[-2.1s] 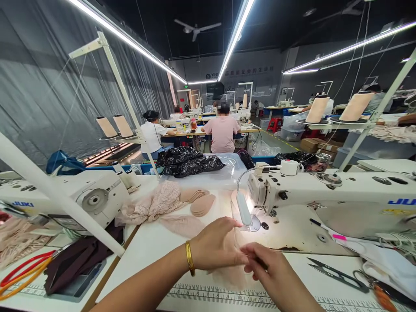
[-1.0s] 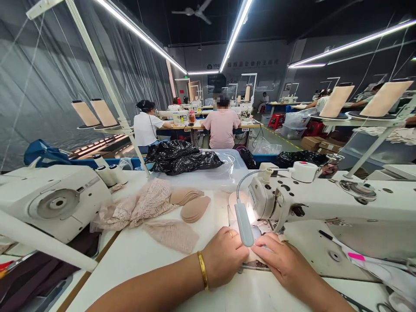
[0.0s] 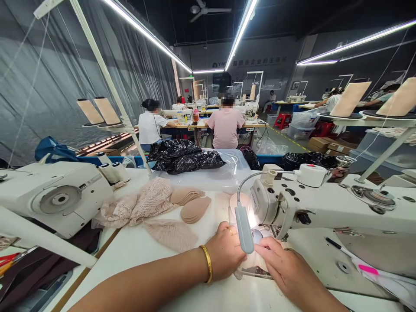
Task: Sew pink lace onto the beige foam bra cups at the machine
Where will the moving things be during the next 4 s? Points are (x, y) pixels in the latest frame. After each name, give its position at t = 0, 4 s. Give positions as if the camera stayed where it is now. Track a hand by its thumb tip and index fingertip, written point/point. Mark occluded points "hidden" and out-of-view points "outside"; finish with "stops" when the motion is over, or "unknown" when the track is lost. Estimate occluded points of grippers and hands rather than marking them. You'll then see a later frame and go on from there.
pink lace bra piece: (252, 258) (231, 282)
right hand: (272, 255)/(253, 250) (270, 293)/(261, 267)

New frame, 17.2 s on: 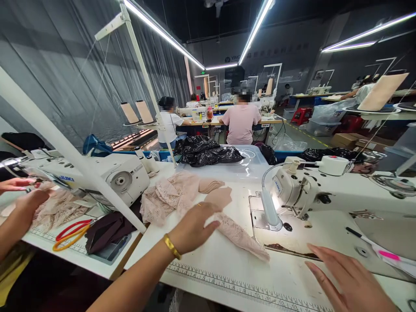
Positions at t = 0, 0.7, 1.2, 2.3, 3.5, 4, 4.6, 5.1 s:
pink lace bra piece: (235, 232) (250, 260) (237, 273) (271, 277) (252, 225) (254, 226) (258, 221) (259, 219)
left hand: (216, 219)/(221, 209) (242, 231)/(239, 232) (245, 247)/(237, 261) unknown
right hand: (314, 270)/(310, 250) (253, 232)/(252, 247) (266, 248)/(259, 262) (262, 236)/(264, 248) (285, 236)/(268, 232) (286, 238)/(270, 236) (284, 233)/(272, 232) (287, 233)/(277, 237)

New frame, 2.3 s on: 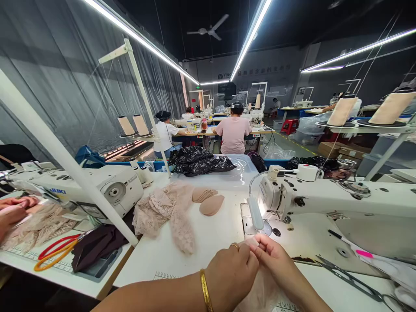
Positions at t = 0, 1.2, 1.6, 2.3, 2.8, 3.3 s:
pink lace bra piece: (260, 282) (244, 233) (245, 233) (250, 228) (251, 226) (248, 222)
right hand: (250, 241)/(254, 254) (274, 242)/(258, 238) (275, 243)/(261, 242) (274, 239)/(263, 239) (276, 239)/(268, 243) (273, 239)/(269, 246)

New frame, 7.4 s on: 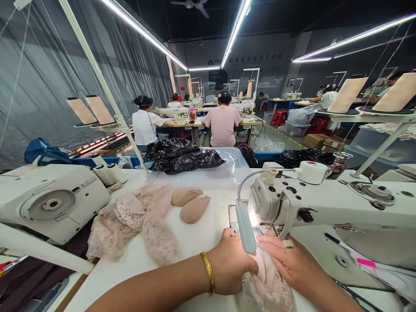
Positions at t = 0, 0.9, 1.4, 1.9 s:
pink lace bra piece: (266, 282) (258, 275) (257, 265) (254, 254)
right hand: (274, 252)/(257, 249) (276, 251)/(264, 248) (276, 240)/(267, 238) (264, 259)/(254, 244)

